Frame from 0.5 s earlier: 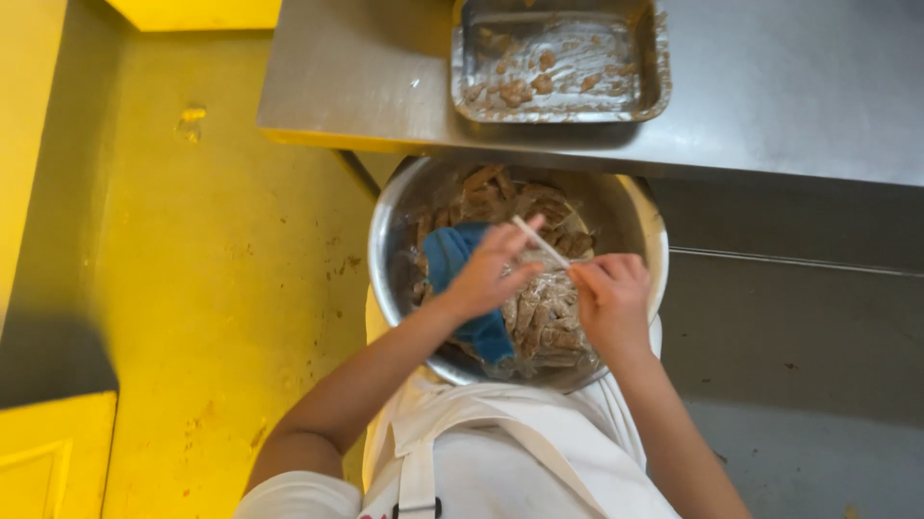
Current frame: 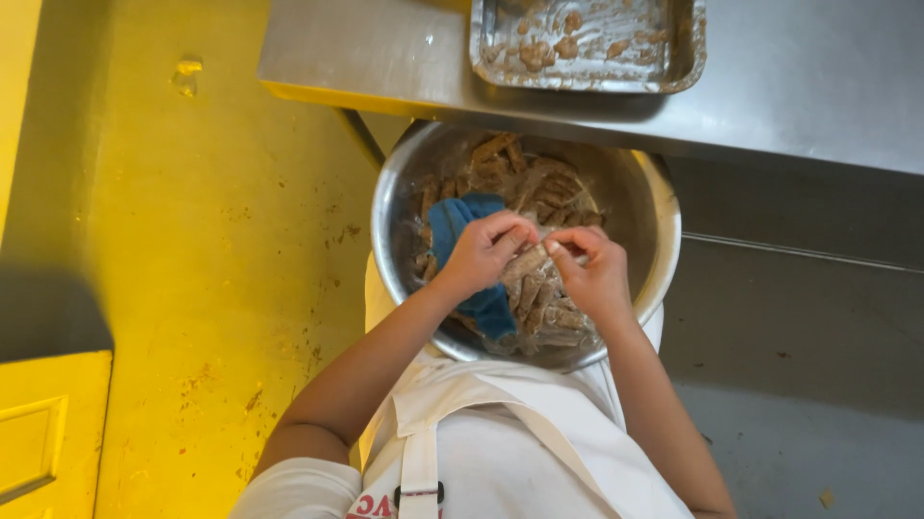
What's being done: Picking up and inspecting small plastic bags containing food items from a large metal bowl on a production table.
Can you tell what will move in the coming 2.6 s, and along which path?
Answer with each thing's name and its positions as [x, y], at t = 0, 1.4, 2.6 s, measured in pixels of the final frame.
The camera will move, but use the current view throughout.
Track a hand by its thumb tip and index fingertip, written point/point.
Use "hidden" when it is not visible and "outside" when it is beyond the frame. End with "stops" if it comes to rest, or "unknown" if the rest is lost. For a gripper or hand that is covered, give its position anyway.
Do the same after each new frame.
small clear plastic bag of food: [537, 259] [540, 283] [537, 295]
left hand: [533, 228]/[540, 236] [542, 267]/[540, 262] [525, 243]/[525, 233]
right hand: [548, 244]/[547, 240] [551, 262]/[568, 261] [542, 269]/[530, 273]

